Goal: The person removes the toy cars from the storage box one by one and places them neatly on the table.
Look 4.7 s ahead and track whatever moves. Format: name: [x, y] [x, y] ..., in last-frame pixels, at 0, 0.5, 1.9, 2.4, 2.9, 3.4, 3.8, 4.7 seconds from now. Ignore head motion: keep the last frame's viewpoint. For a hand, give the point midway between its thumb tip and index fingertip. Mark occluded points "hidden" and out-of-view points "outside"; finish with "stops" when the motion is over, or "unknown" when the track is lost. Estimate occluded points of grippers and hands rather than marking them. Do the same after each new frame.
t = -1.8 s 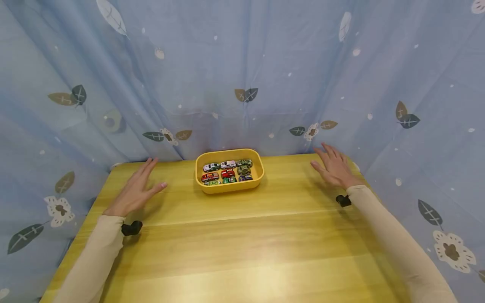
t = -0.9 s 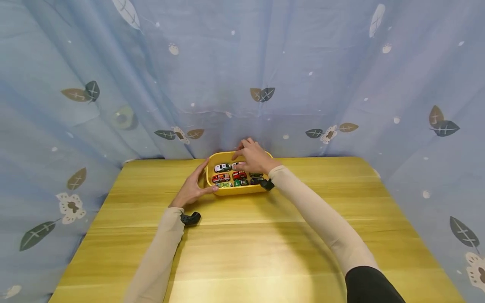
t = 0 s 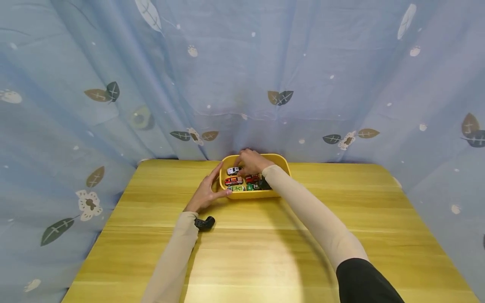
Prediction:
white and black toy police car: [235, 170] [235, 170] [294, 156] [307, 166] stops
right hand: [233, 171] [232, 171] [292, 155] [307, 166] [306, 169] [305, 170] [305, 170] [254, 164]

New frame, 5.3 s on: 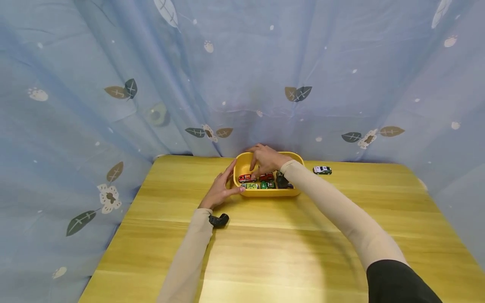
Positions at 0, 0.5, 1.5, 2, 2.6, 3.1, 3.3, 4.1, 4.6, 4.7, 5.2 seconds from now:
red toy race car with decals: [247, 178] [246, 178] [255, 164] [288, 153] [331, 167] [327, 177] stops
right hand: [249, 175] [247, 179] [255, 164] [288, 154] [331, 168] [327, 177] [326, 179] [323, 178] [281, 165] [270, 168] [250, 182]

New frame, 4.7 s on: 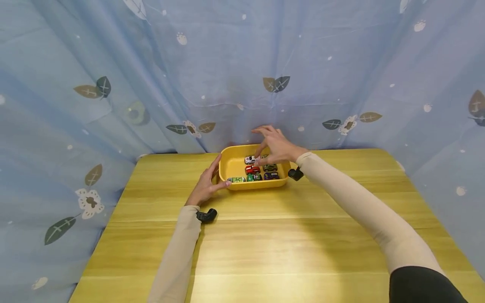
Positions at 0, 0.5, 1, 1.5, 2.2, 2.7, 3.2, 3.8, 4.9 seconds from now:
lime green and blue toy car: [236, 179] [236, 179] [235, 180] [236, 179] [236, 176] [236, 165] [255, 151] [291, 152] [311, 180]
right hand: [254, 162] [235, 177] [238, 181] [238, 181] [238, 179] [238, 166] [259, 155] [294, 153] [316, 181]

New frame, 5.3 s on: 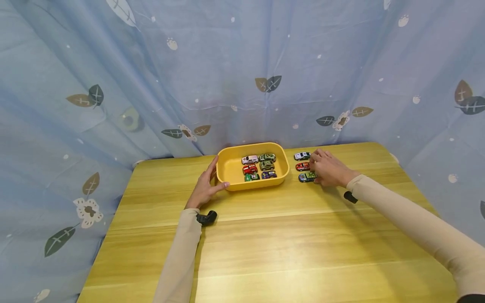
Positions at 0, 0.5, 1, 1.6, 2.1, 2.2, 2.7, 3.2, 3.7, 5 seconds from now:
white and pink toy car: [250, 159] [250, 159] [250, 159] [249, 161] [249, 161] [249, 161] [252, 152] [274, 145] [310, 143] [325, 154]
right hand: [313, 178] [294, 159] [257, 156] [249, 160] [252, 164] [251, 164] [254, 153] [276, 147] [311, 145] [327, 155]

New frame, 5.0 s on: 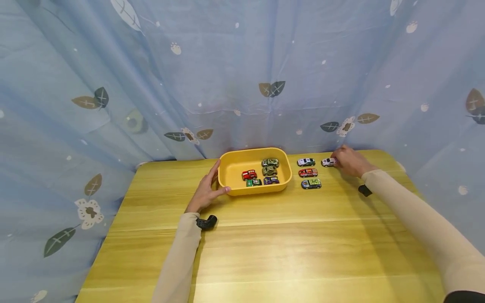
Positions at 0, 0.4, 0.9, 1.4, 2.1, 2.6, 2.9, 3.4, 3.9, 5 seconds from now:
short red toy truck: [249, 174] [249, 174] [249, 174] [249, 174] [249, 174] [249, 175] [249, 173] [263, 155] [300, 151] [333, 171]
right hand: [332, 162] [331, 163] [325, 156] [275, 152] [253, 169] [249, 174] [249, 171] [264, 154] [303, 150] [335, 170]

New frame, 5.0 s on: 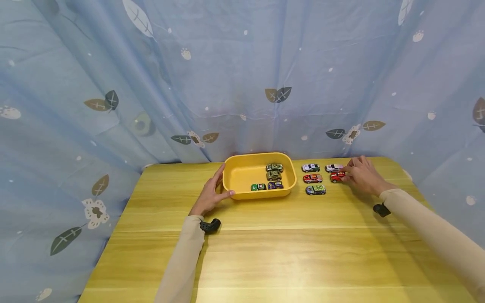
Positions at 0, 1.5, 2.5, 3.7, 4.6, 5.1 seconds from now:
green and white toy truck: [258, 187] [258, 187] [258, 188] [258, 176] [317, 165] [337, 185]
right hand: [340, 175] [316, 160] [257, 187] [257, 178] [316, 166] [336, 186]

